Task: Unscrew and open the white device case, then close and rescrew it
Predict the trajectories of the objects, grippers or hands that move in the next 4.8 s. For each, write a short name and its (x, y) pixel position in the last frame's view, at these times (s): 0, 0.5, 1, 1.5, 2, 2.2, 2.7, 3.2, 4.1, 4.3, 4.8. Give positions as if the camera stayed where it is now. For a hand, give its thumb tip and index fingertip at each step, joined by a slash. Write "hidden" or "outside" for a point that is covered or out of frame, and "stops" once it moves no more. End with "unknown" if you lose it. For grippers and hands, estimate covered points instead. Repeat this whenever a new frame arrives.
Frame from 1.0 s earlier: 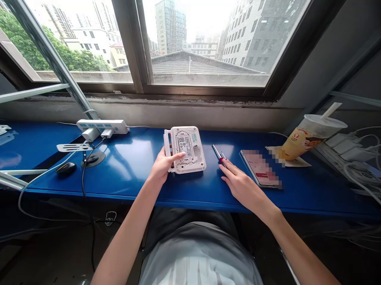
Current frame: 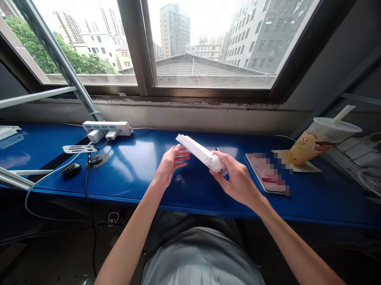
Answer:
white router case: (201, 154) (201, 161) (198, 167) (200, 169) (200, 169) (200, 169) (200, 169) (200, 169) (198, 165) (196, 162) (196, 153)
left hand: (180, 143)/(184, 147) (187, 147)/(185, 150) (183, 154)/(178, 162) (173, 154)/(174, 158) (170, 161)/(173, 160) (171, 161)/(173, 159) (173, 161)/(173, 157) (172, 162)/(174, 158) (174, 159)/(176, 160) (174, 154)/(179, 149) (184, 152)/(182, 137)
right hand: (212, 170)/(208, 154) (221, 161)/(221, 147) (218, 171)/(215, 160) (229, 171)/(223, 163) (226, 177)/(222, 165) (226, 177)/(222, 165) (226, 176)/(221, 165) (226, 171)/(221, 164) (212, 182)/(212, 165) (210, 182)/(210, 163) (199, 168)/(200, 147)

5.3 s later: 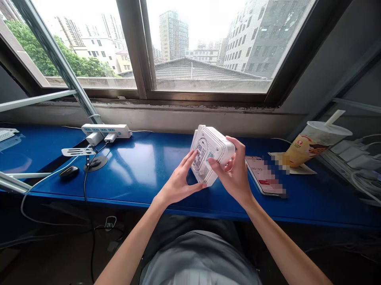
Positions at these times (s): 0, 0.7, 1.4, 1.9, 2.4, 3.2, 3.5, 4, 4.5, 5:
white router case: (211, 154) (196, 170) (193, 171) (194, 173) (194, 173) (194, 173) (194, 173) (192, 170) (192, 165) (195, 164)
left hand: (207, 185)/(199, 150) (184, 191)/(189, 159) (188, 190)/(189, 168) unknown
right hand: (209, 160)/(224, 139) (209, 163)/(212, 152) (202, 177)/(204, 164) (221, 160)/(222, 155) (225, 163)/(225, 157) (211, 180)/(209, 166) (211, 180)/(208, 166) (214, 185)/(210, 169) (213, 179)/(210, 167) (222, 174)/(221, 164)

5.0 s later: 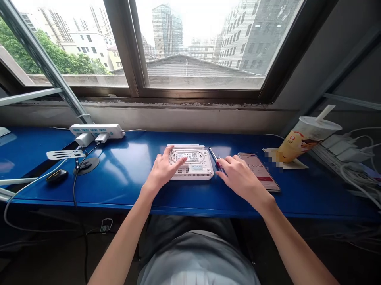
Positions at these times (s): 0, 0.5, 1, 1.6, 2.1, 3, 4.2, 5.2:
large purple and red screwdriver: (217, 162) (217, 162) (215, 160) (224, 157) (242, 151) (228, 172) (222, 169) (219, 168)
left hand: (185, 156)/(174, 146) (185, 159)/(176, 146) (189, 164)/(176, 147) (189, 166)/(174, 147) (188, 166)/(172, 146) (188, 167)/(173, 146) (181, 159)/(170, 146) (180, 158)/(171, 146)
right hand: (217, 171)/(216, 162) (217, 168)/(216, 163) (217, 170)/(214, 167) (225, 158)/(222, 150) (235, 156)/(254, 138) (222, 177)/(228, 165) (222, 173)/(218, 158) (230, 165)/(218, 156)

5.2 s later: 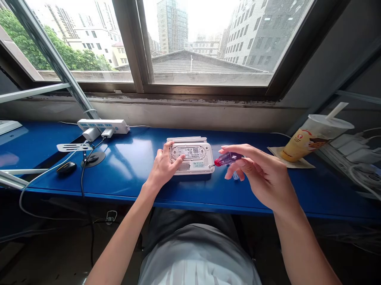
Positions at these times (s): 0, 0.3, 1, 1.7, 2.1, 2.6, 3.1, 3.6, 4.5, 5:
large purple and red screwdriver: (225, 160) (225, 161) (225, 159) (224, 162) (224, 162) (225, 161) (225, 160) (225, 160) (227, 161) (233, 162)
left hand: (184, 154)/(175, 142) (184, 154)/(174, 142) (184, 155)/(174, 142) (190, 161)/(175, 142) (190, 161)/(175, 142) (189, 161)/(174, 142) (189, 161)/(174, 142) (189, 161)/(174, 142) (190, 162)/(174, 142) (191, 165)/(175, 143)
right hand: (235, 161)/(223, 151) (230, 163)/(223, 152) (232, 160)/(223, 152) (231, 163)/(220, 156) (228, 164)/(222, 152) (224, 164)/(222, 156) (221, 170)/(222, 153) (224, 166)/(222, 154) (228, 162)/(223, 154) (234, 163)/(230, 153)

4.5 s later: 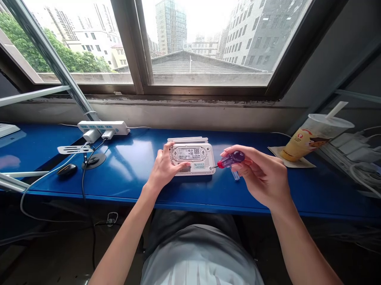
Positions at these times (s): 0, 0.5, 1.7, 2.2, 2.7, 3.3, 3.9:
right hand: (229, 163)/(224, 155) (235, 164)/(231, 154) (224, 168)/(230, 158) (223, 174)/(223, 161) (234, 169)/(225, 160) (238, 164)/(227, 158) (236, 164)/(227, 156)

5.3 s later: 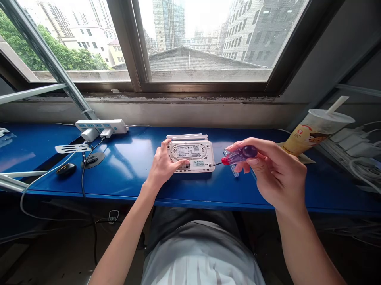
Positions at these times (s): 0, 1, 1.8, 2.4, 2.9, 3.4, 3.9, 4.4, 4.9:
large purple and red screwdriver: (235, 157) (229, 163) (228, 167) (226, 170) (226, 170) (227, 166) (227, 169) stops
right hand: (245, 156)/(235, 147) (227, 168)/(233, 158) (235, 174)/(223, 168) (237, 175)/(229, 167) (227, 177)/(224, 169) (229, 175)/(223, 168) (241, 174)/(227, 168) (235, 174)/(230, 165) (226, 182)/(222, 171)

